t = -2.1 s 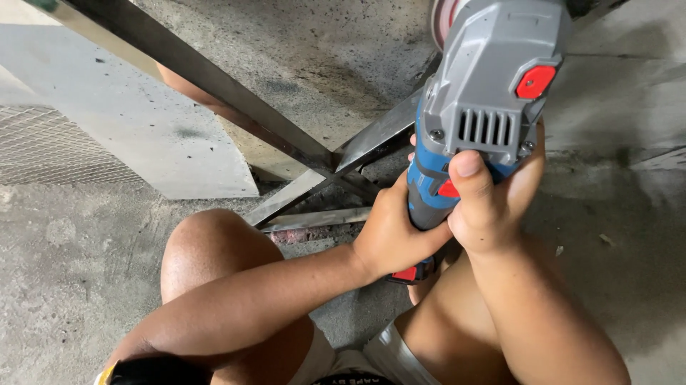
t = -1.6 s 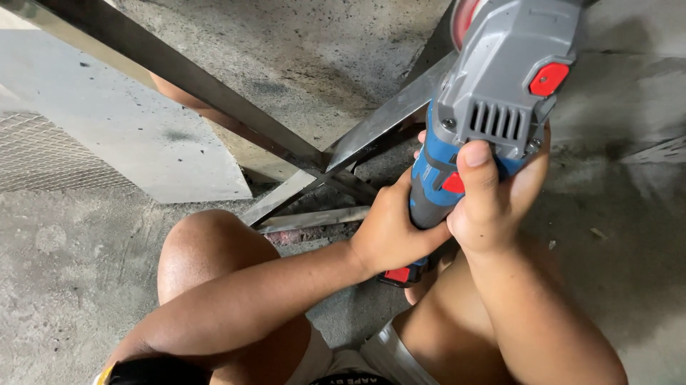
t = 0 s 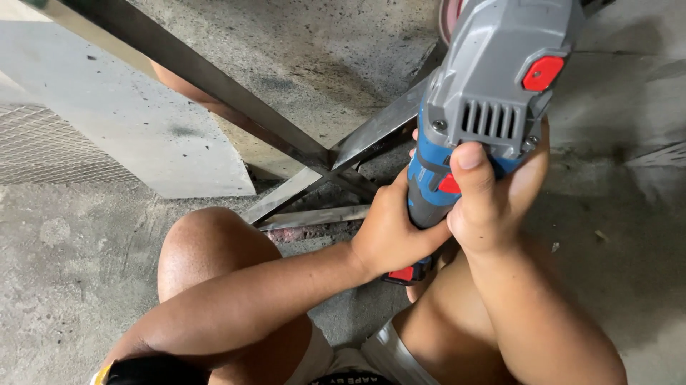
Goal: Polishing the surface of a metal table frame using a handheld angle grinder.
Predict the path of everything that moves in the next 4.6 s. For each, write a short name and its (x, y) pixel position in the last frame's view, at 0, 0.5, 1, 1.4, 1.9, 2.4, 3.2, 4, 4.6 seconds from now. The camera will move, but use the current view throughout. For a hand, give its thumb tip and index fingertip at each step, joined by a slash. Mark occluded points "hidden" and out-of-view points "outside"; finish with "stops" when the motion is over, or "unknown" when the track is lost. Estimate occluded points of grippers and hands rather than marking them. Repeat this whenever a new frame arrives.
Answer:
blue and gray cordless angle grinder: (483, 109) (480, 109) (482, 107) (514, 108) (566, 131) (548, 112) (527, 112) (523, 110) (529, 110)
left hand: (451, 222)/(437, 172) (451, 220)/(437, 167) (451, 220)/(438, 168) (455, 229)/(442, 172) (463, 246)/(451, 183) (473, 243)/(457, 189) (465, 235)/(452, 166) stops
right hand: (466, 153)/(486, 94) (463, 153)/(488, 85) (465, 150)/(491, 82) (496, 152)/(503, 91) (546, 174)/(595, 94) (533, 155)/(672, 65) (514, 155)/(629, 40) (510, 153)/(629, 46) (517, 154)/(616, 53)

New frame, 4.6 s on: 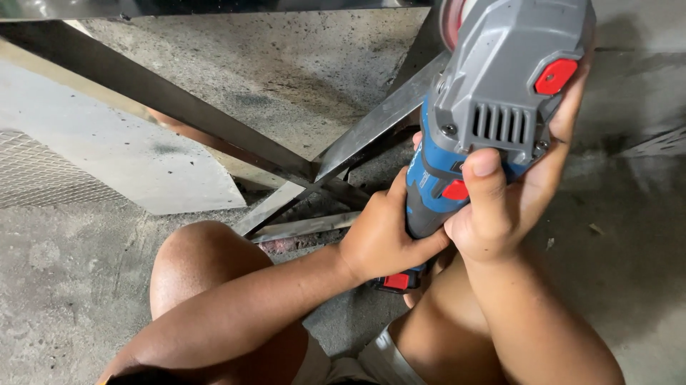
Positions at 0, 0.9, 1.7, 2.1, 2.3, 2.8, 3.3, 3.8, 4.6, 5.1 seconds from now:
blue and gray cordless angle grinder: (494, 112) (480, 117) (489, 117) (481, 118) (489, 114) (506, 110) (485, 117) (497, 114) (473, 123) (493, 115)
right hand: (479, 159)/(571, 54) (463, 163)/(558, 37) (471, 160)/(573, 50) (466, 162)/(558, 44) (472, 160)/(562, 42) (487, 155)/(576, 66) (470, 164)/(556, 50) (478, 159)/(558, 62) (461, 167)/(538, 54) (477, 159)/(560, 64)

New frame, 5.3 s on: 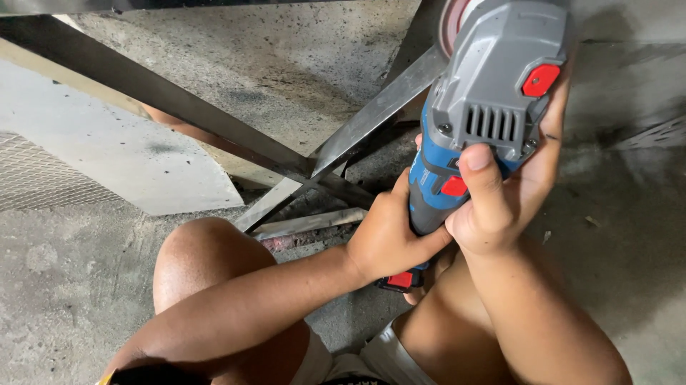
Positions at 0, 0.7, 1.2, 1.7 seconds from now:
blue and gray cordless angle grinder: (487, 113) (459, 119) (492, 108) (469, 111)
right hand: (473, 155)/(552, 54) (447, 160)/(525, 39) (478, 148)/(558, 52) (459, 154)/(531, 38)

